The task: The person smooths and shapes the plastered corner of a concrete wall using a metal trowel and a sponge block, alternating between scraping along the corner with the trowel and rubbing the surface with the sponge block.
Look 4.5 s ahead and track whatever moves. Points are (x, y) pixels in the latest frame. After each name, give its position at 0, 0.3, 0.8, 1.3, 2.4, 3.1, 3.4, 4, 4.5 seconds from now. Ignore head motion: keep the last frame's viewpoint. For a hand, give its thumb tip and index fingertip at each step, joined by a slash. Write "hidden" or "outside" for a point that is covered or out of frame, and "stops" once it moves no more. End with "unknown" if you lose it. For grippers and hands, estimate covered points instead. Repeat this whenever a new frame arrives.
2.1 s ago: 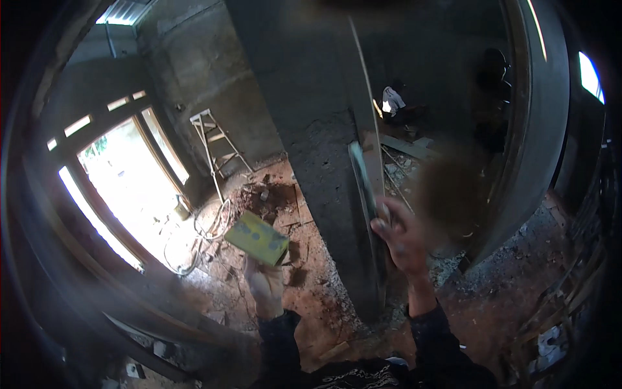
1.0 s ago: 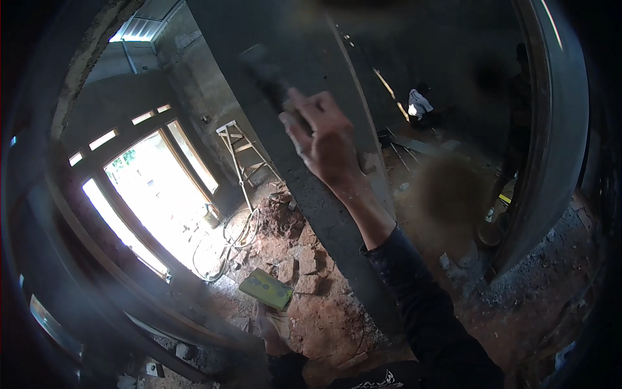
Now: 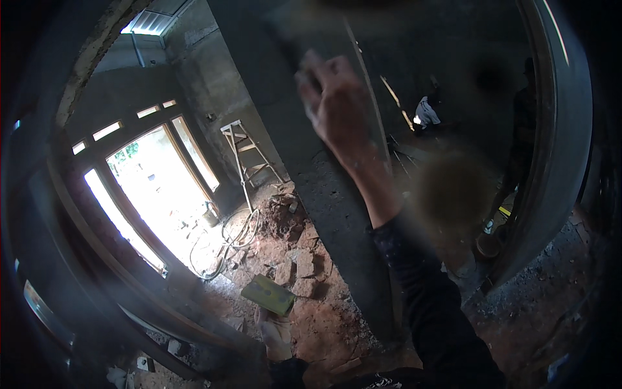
metal trowel: (307, 76) (313, 106) (298, 156) (374, 34) (359, 61) (392, 167) (350, 78) (326, 147) (319, 160)
yellow sponge block: (267, 295) (273, 294) hidden hidden (280, 299) stops
right hand: (301, 78)/(310, 59) (315, 115)/(324, 91) (304, 167)/(307, 138) outside (332, 5)/outside (389, 158)/(395, 144) (338, 74)/(353, 64) (325, 147)/(336, 137) (319, 162)/(329, 153)

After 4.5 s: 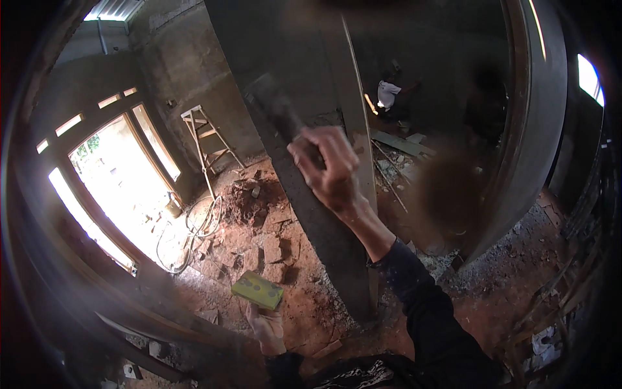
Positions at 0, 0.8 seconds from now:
metal trowel: (297, 136) (318, 149)
right hand: (297, 138)/(308, 129) (319, 150)/(330, 135)

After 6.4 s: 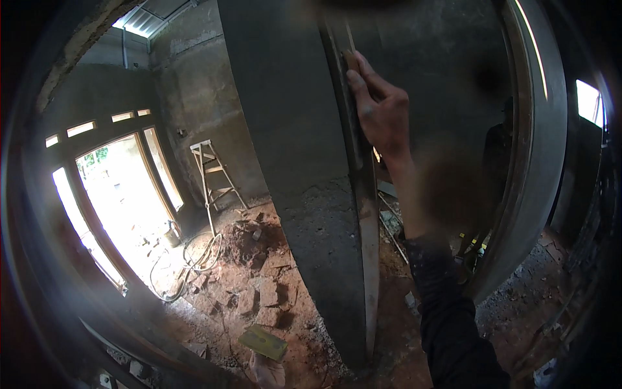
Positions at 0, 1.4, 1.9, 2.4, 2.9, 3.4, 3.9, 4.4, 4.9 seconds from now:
metal trowel: (348, 76) (351, 83) (307, 155) (320, 169) (322, 291) (388, 333) (384, 333) (350, 336) (292, 344)
yellow sponge block: (263, 343) (260, 347) (255, 348) (260, 344) (269, 344) (305, 348) (313, 344) (310, 353) (305, 363)
left hand: (252, 348)/(258, 337) (248, 354)/(254, 344) (244, 353)/(250, 344) (252, 349)/(257, 339) (262, 344)/(269, 335) (293, 354)/(297, 343) (297, 353)/(301, 338) (292, 365)/(291, 346) (298, 362)/(305, 343)
right hand: (352, 72)/(357, 53) (344, 78)/(358, 69) (308, 172)/(320, 159) (320, 188)/(330, 181) (330, 296)/(336, 290) (399, 327)/(391, 329) (395, 324)/(389, 321) (355, 343)/(361, 335) (315, 356)/(314, 346)

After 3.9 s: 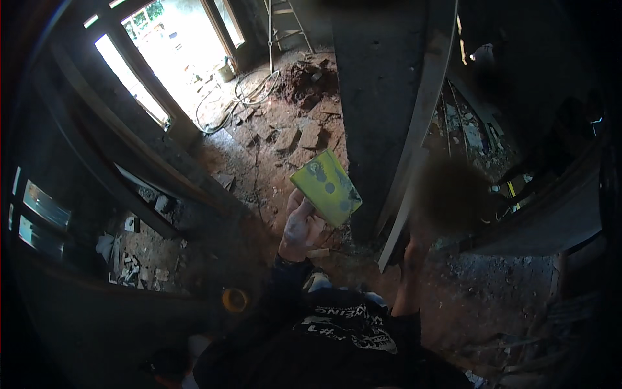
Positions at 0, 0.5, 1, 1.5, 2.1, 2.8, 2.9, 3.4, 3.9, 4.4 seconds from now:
metal trowel: (401, 214) (367, 199) (307, 185) (309, 187) (285, 183) (296, 185) (300, 185) (296, 176) (298, 182) (303, 177)
yellow sponge block: (327, 189) (320, 200) (311, 211) (346, 174) outside outside hidden outside outside hidden
left hand: (305, 193)/(317, 178) (296, 207)/(305, 186) (305, 207)/(321, 189) (311, 200)/(321, 186) (289, 186)/(297, 177) (296, 185)/(305, 178) (300, 186)/(308, 180) (295, 176)/(304, 170) (300, 181)/(307, 175) (302, 176)/(310, 170)
right hand: (416, 211)/(412, 204) (369, 210)/(378, 205) (325, 207)/(328, 195) (340, 191)/(358, 168) outside outside unknown

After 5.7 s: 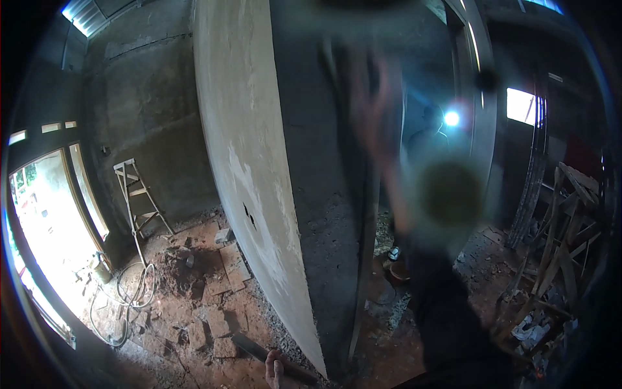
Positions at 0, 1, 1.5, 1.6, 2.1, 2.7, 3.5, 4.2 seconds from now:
metal trowel: (274, 360) (290, 352) (283, 352) (276, 354) (279, 350) (277, 354) (288, 351) (289, 351)
yellow sponge block: (348, 68) hidden hidden (349, 113) (355, 82) (339, 135) (318, 127) (326, 162)
left hand: (278, 359)/(277, 348) (279, 356)/(277, 346) (282, 353)/(282, 341) (278, 354)/(277, 343) (277, 349)/(277, 340) (280, 354)/(279, 343) (292, 351)/(291, 339) (291, 352)/(289, 342)
right hand: (343, 72)/(359, 53) (357, 54)/(374, 38) (355, 21)/(367, 7) (360, 120)/(375, 95) (356, 86)/(372, 67) (342, 142)/(362, 120) (335, 125)/(359, 103) (315, 145)/(346, 125)

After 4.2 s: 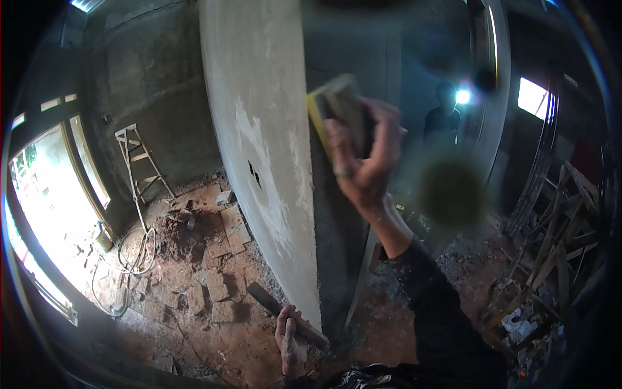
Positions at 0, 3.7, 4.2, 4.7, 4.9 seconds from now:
metal trowel: (287, 316) hidden hidden (262, 322) (264, 319)
yellow sponge block: (339, 115) hidden (351, 25) (357, 146) hidden

